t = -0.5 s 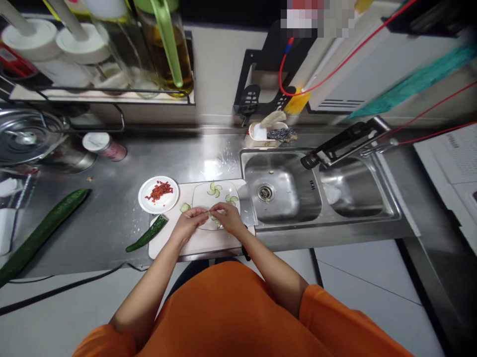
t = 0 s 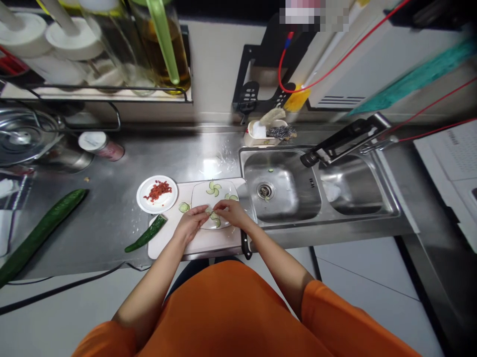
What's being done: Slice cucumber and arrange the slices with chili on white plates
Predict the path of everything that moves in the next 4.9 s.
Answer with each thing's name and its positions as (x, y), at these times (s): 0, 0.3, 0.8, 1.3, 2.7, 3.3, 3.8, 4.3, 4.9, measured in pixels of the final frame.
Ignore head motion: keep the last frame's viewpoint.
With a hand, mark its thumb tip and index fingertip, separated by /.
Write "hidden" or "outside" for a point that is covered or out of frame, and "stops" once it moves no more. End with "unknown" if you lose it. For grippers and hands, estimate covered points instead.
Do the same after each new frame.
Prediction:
thin cucumber slice: (184, 207) (184, 207) (184, 207) (184, 207) (184, 207) (184, 207) (185, 208) (190, 206) (205, 209)
left hand: (210, 212)/(207, 206) (210, 220)/(209, 218) (209, 221)/(210, 218) (210, 222)/(212, 221) (209, 222)/(211, 223) (182, 212)/(180, 207) (183, 210)/(180, 206) (187, 208)/(185, 208) (203, 203)/(207, 210)
right hand: (216, 210)/(214, 211) (219, 212)/(218, 213) (218, 211)/(218, 215) (218, 212)/(218, 216) (218, 213)/(218, 215) (228, 218)/(227, 220) (224, 226)/(224, 229) (220, 220)/(218, 220) (210, 207)/(207, 209)

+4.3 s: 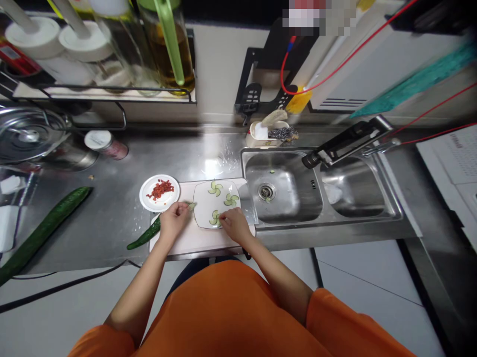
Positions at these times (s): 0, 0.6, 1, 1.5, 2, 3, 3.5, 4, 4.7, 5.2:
thin cucumber slice: (192, 205) (207, 209) (208, 207) (202, 206) stops
thin cucumber slice: hidden (187, 206) (187, 206) (187, 206) (187, 206) (187, 206) (187, 206) (189, 207) (201, 208) (203, 205)
left hand: (189, 207)/(186, 207) (205, 202)/(209, 209) (205, 209)/(207, 205) (197, 207)/(197, 209) (195, 206)/(194, 202) (203, 217)/(201, 208) (183, 210)/(182, 204) (185, 209)/(184, 206) (199, 206)/(200, 213) (202, 206)/(201, 203)
right hand: (222, 219)/(219, 220) (212, 206)/(209, 208) (212, 206)/(209, 207) (210, 201)/(209, 202) (206, 199)/(207, 201) (210, 209)/(206, 204) (216, 211)/(212, 208) (214, 220)/(211, 218) (207, 212)/(204, 212) (208, 210)/(206, 210)

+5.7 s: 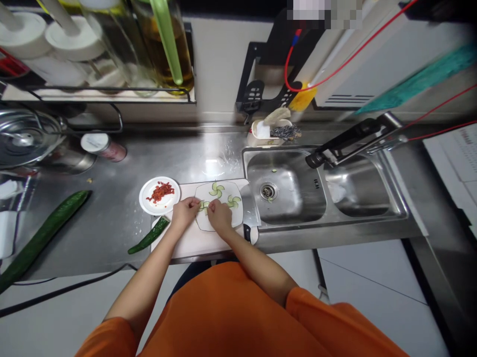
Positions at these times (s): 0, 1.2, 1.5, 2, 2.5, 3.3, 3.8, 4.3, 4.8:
small red chili piece: hidden hidden hidden hidden hidden hidden hidden (154, 203) (200, 207)
left hand: (198, 205)/(199, 203) (199, 202)/(201, 200) (199, 202)/(201, 199) (199, 202)/(200, 202) (196, 201)/(198, 199) (154, 204)/(151, 200) (153, 205)/(153, 201) (154, 205)/(155, 204) (198, 208)/(199, 208)
right hand: (210, 208)/(210, 207) (209, 207)/(209, 207) (208, 207)/(209, 206) (209, 207)/(207, 210) (217, 212)/(212, 210) (237, 226)/(232, 225) (234, 226)/(230, 225) (233, 226)/(229, 226) (218, 215)/(215, 215)

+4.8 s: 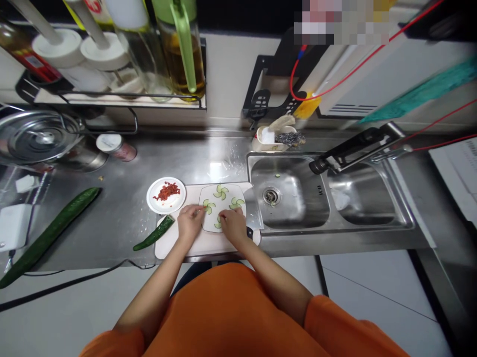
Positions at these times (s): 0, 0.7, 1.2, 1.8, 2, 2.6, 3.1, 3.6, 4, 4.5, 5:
left hand: (202, 209)/(204, 209) (205, 209)/(206, 210) (205, 209)/(206, 210) (204, 210)/(204, 209) (204, 210)/(205, 210) (205, 210)/(206, 210) (204, 211)/(205, 208) (204, 208)/(205, 206) (205, 208)/(208, 207) (205, 208)/(207, 206) (176, 207)/(175, 204)
right hand: (222, 216)/(219, 216) (213, 213)/(209, 208) (212, 212)/(208, 207) (213, 213)/(209, 207) (214, 212)/(210, 207) (210, 209)/(211, 210) (211, 209)/(211, 212) (211, 206)/(211, 209) (211, 207)/(211, 209) (213, 208)/(212, 210) (218, 213)/(216, 215)

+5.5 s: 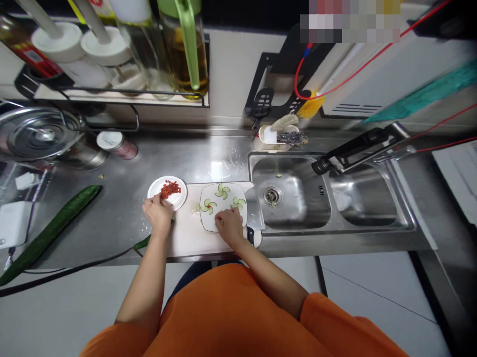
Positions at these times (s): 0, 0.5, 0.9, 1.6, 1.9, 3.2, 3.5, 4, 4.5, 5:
small red chili piece: hidden hidden (170, 199) (220, 197) (223, 193) stops
left hand: (163, 200)/(161, 194) (172, 197)/(171, 195) (174, 197)/(175, 197) (217, 196)/(217, 197) (222, 192)/(221, 193) (221, 192)/(222, 192) (221, 192)/(222, 192) (221, 192)/(222, 192) (176, 202)/(175, 201) (170, 204)/(166, 202)
right hand: (218, 218)/(217, 220) (217, 217)/(216, 220) (217, 218)/(216, 220) (225, 199)/(222, 196) (227, 192)/(225, 192) (226, 190)/(224, 192) (225, 190)/(224, 192) (227, 190)/(225, 191) (229, 202)/(227, 203) (225, 209)/(222, 210)

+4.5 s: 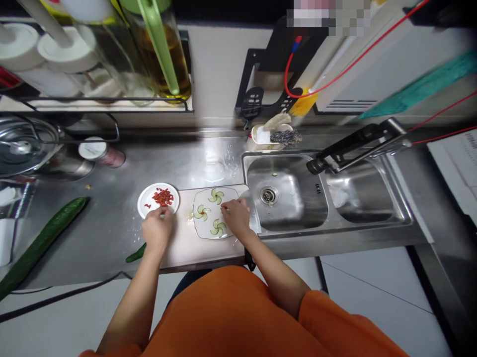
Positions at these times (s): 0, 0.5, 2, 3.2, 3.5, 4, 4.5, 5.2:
small red chili piece: hidden (161, 209) (233, 209) stops
left hand: (168, 211)/(167, 209) (161, 212)/(158, 210) (228, 211)/(230, 208) (230, 207)/(230, 211) (229, 207)/(230, 210) (230, 206)/(231, 210) (227, 205)/(228, 206) (162, 216)/(160, 214)
right hand: (223, 207)/(221, 207) (218, 215)/(216, 216) (236, 211)/(234, 211) (236, 209)/(234, 211) (235, 209)/(234, 210) (235, 209)/(233, 210) (236, 209)/(235, 211) (232, 219)/(230, 221)

